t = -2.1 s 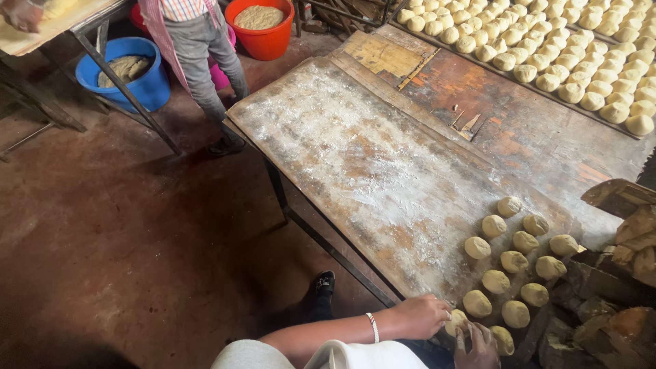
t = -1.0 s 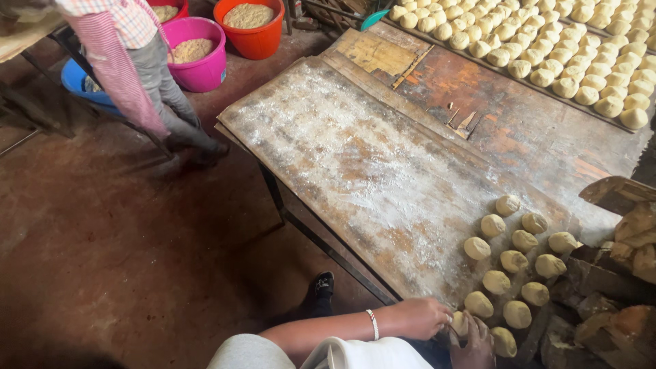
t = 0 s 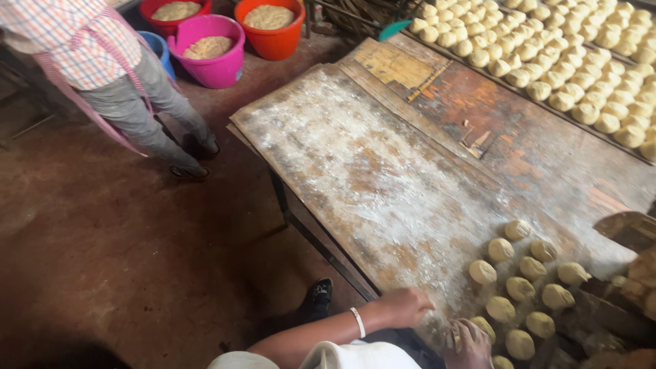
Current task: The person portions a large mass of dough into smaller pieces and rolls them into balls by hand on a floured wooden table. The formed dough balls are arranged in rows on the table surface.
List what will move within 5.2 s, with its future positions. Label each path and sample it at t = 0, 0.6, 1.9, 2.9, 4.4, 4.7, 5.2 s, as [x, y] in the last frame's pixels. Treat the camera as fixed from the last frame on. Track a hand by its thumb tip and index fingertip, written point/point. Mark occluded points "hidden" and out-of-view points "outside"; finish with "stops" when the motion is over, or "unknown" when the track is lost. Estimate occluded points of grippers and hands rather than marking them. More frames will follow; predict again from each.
round dough ball: [482, 272] [482, 272] [364, 215] [405, 226] [485, 262] [484, 260] [489, 268]
round dough ball: [456, 339] hidden [453, 358] stops
left hand: [426, 312]/[432, 311] [403, 275]/[403, 276] [382, 218]/[402, 232] [405, 232]/[417, 241] [410, 247]/[422, 255] stops
right hand: [446, 331]/[451, 318] [454, 331]/[461, 324] [377, 218]/[394, 208] [412, 232]/[416, 224] [471, 282]/[479, 266] [475, 289]/[478, 265] [480, 251]/[497, 252]

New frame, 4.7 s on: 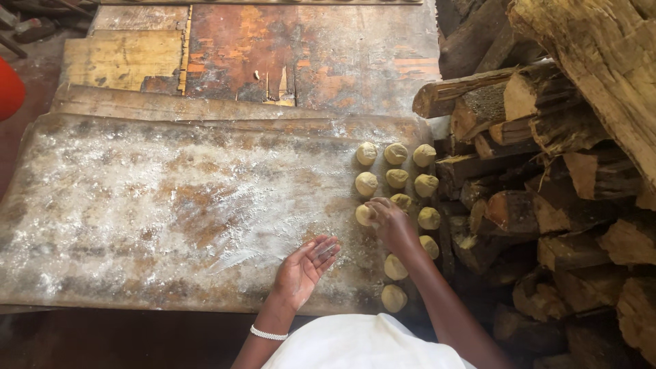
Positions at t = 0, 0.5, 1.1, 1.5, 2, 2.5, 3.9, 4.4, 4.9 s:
round dough ball: [366, 183] [368, 182] [315, 250] [310, 260] [310, 249] [375, 182] stops
round dough ball: [405, 235] [405, 235] [405, 235] [405, 235] [405, 235] [405, 235] [407, 235] [331, 271] [326, 278]
left hand: [309, 243]/[324, 238] [305, 243]/[320, 238] [301, 229]/[322, 232] [308, 236]/[327, 227] [286, 230]/[315, 231] [300, 235]/[317, 225] [330, 246]/[345, 241] [321, 241]/[346, 244] [318, 255]/[343, 236]
right hand: [378, 225]/[366, 204] [360, 185]/[372, 175] [310, 260]/[305, 231] [305, 255]/[306, 227] [310, 266]/[306, 238] [370, 187]/[372, 174] [403, 242]/[402, 224] [339, 288]/[322, 243] [315, 269]/[321, 232]

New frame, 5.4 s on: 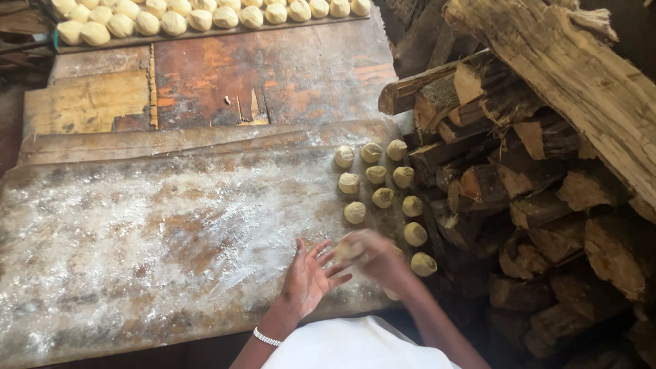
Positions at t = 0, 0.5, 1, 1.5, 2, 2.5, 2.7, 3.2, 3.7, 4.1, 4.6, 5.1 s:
round dough ball: [348, 251] [387, 223] stops
round dough ball: [415, 234] [415, 234] [415, 234] [423, 231] [295, 278] [306, 282] [337, 281] [417, 229] stops
round dough ball: [423, 264] [423, 264] [423, 264] [423, 264] [423, 264] [423, 264] [423, 264] [423, 264] [423, 264] [423, 262] [425, 262] [394, 307]
left hand: [297, 238]/[332, 240] [293, 240]/[327, 244] [288, 242]/[315, 245] [294, 246]/[316, 248] [286, 253]/[308, 254] [293, 259]/[318, 255] [311, 253]/[344, 254] [352, 267]/[369, 261] [350, 274]/[364, 267] [359, 271]/[370, 267] [351, 273]/[363, 269] [369, 269]/[390, 275]
right hand: [350, 262]/[342, 242] [385, 232]/[383, 215] [420, 230]/[427, 221] [418, 241]/[425, 223] [296, 296]/[292, 255] [299, 293]/[300, 260] [337, 300]/[334, 270] [407, 233]/[412, 220] [410, 244]/[417, 221] [412, 267]/[420, 252] [417, 265]/[420, 250] [390, 310]/[386, 288]

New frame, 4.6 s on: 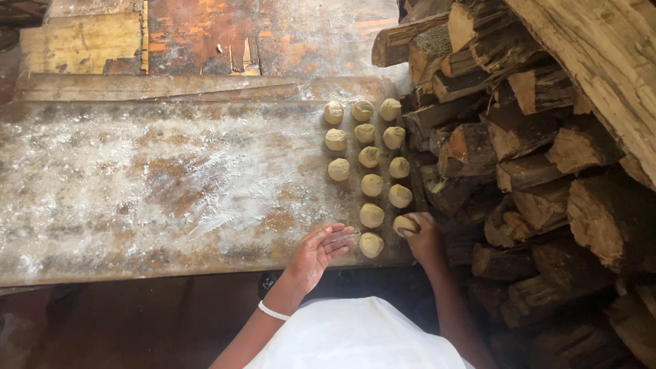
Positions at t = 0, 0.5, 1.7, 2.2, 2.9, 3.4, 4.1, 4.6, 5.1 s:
round dough ball: [406, 225] [360, 260] [354, 248] [335, 239] [330, 238] [317, 235] [301, 220] [297, 224] [316, 221]
left hand: [328, 229]/[341, 227] [347, 228]/[368, 235] [345, 228]/[366, 222] [323, 220]/[344, 222] [321, 219]/[337, 220] [310, 217]/[326, 217] [295, 206]/[312, 206] [290, 212]/[307, 209] [311, 207]/[326, 208]
right hand: [401, 231]/[406, 217] [361, 267]/[359, 245] [342, 259]/[354, 218] [400, 220]/[401, 201] [384, 226]/[374, 212] [377, 183]/[374, 160] [366, 130]/[368, 112] [395, 120]/[392, 108] [400, 168]/[396, 153]

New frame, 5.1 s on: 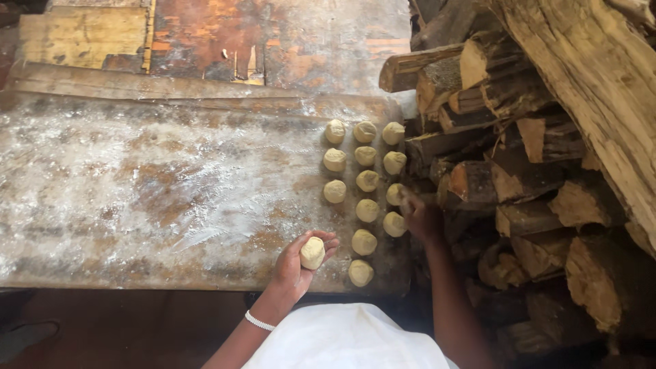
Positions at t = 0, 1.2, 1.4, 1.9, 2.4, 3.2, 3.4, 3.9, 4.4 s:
right hand: [403, 197]/[400, 181] [395, 164]/[397, 149] [392, 155]/[397, 142] [399, 159]/[388, 145] [397, 162]/[389, 149] [392, 196]/[407, 182] [392, 195]/[395, 181] [400, 186]/[390, 172] [396, 189]/[390, 179]

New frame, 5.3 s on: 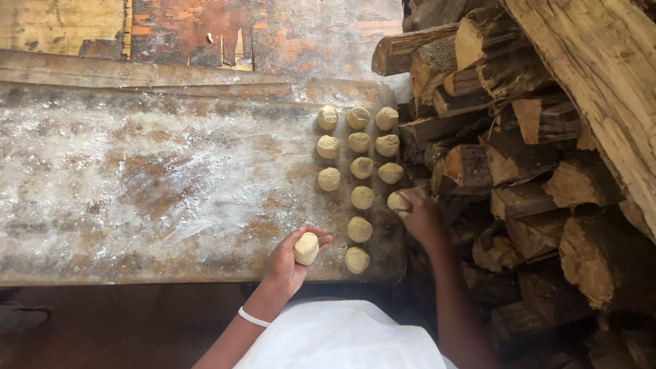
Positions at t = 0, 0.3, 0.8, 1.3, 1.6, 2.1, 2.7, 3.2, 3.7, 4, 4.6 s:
round dough ball: [329, 178] [329, 178] [329, 178] [329, 178] [329, 178] [333, 180] [399, 261] [394, 264] stops
round dough ball: [305, 248] [306, 249] [312, 251] [356, 262] [392, 230] stops
clump of cut dough pieces: hidden hidden hidden hidden [118, 126] [118, 126] [118, 126] [118, 126] [118, 126] [107, 123] [82, 105]
left hand: [300, 229]/[317, 231] [301, 230]/[318, 232] [307, 229]/[325, 231] [336, 231]/[351, 226] [323, 226]/[331, 221] [332, 187]/[335, 168] [392, 270]/[406, 252] [333, 241]/[334, 227] [249, 212]/[245, 197] [129, 124]/[94, 99] [117, 117]/[122, 103]
right hand: [398, 211]/[400, 190] [392, 210]/[387, 191] [392, 213]/[394, 188] [351, 276]/[355, 251] [386, 239]/[390, 220] [400, 237]/[409, 220] [423, 264]/[419, 253] [389, 271]/[393, 254] [391, 253]/[396, 238] [242, 223]/[234, 212] [140, 159]/[158, 146]

